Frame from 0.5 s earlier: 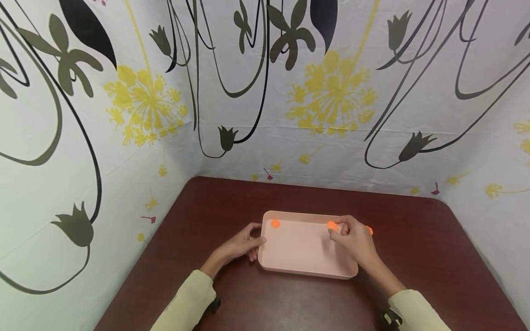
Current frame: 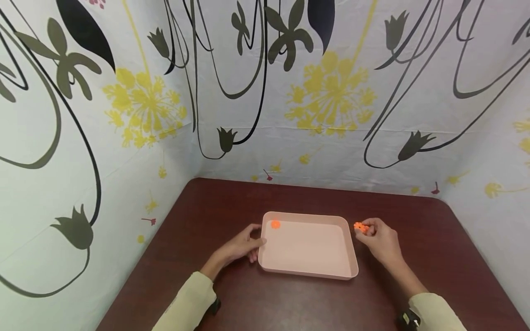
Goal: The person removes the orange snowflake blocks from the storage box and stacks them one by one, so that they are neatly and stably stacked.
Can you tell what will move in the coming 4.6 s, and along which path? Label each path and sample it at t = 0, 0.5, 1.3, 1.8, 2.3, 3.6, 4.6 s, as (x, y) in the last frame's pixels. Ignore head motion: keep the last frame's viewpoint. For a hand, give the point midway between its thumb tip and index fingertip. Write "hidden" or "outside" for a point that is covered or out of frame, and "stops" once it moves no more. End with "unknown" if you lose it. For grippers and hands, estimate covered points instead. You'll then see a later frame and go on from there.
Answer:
right hand: (365, 229) (373, 230) (373, 231) (370, 225) (344, 219) (287, 225) (281, 225)

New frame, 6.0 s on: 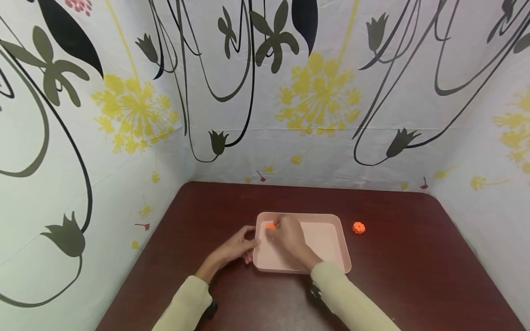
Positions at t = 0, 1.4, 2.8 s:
orange snowflake block: (271, 226) (308, 230) (360, 225)
right hand: (276, 229) (314, 233) (365, 229)

